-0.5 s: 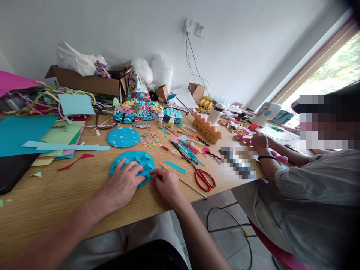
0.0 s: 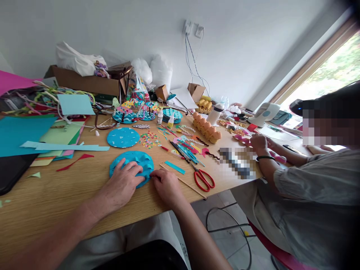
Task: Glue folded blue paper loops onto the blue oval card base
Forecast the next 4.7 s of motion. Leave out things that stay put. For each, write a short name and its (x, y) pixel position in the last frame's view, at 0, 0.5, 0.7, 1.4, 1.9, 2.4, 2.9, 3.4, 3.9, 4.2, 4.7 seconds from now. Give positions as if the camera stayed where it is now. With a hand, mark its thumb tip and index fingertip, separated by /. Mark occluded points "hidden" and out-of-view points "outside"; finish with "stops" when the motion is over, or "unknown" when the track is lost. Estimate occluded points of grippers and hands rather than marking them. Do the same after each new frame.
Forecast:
left hand: (131, 179)/(144, 183) (130, 179)/(143, 182) (127, 176)/(143, 177) (106, 190)/(123, 184) (104, 193)/(123, 187) (102, 193)/(123, 186) (101, 193)/(122, 186) (100, 193)/(121, 186) (100, 193)/(121, 187) (99, 195)/(120, 187) (104, 162)/(110, 154)
right hand: (156, 177)/(147, 176) (155, 177)/(147, 178) (158, 177)/(149, 175) (143, 188)/(133, 184) (139, 189)/(132, 185) (138, 189)/(132, 185) (140, 189)/(133, 184) (158, 182)/(152, 181) (153, 186)/(144, 183) (162, 181)/(153, 179) (162, 181)/(162, 168)

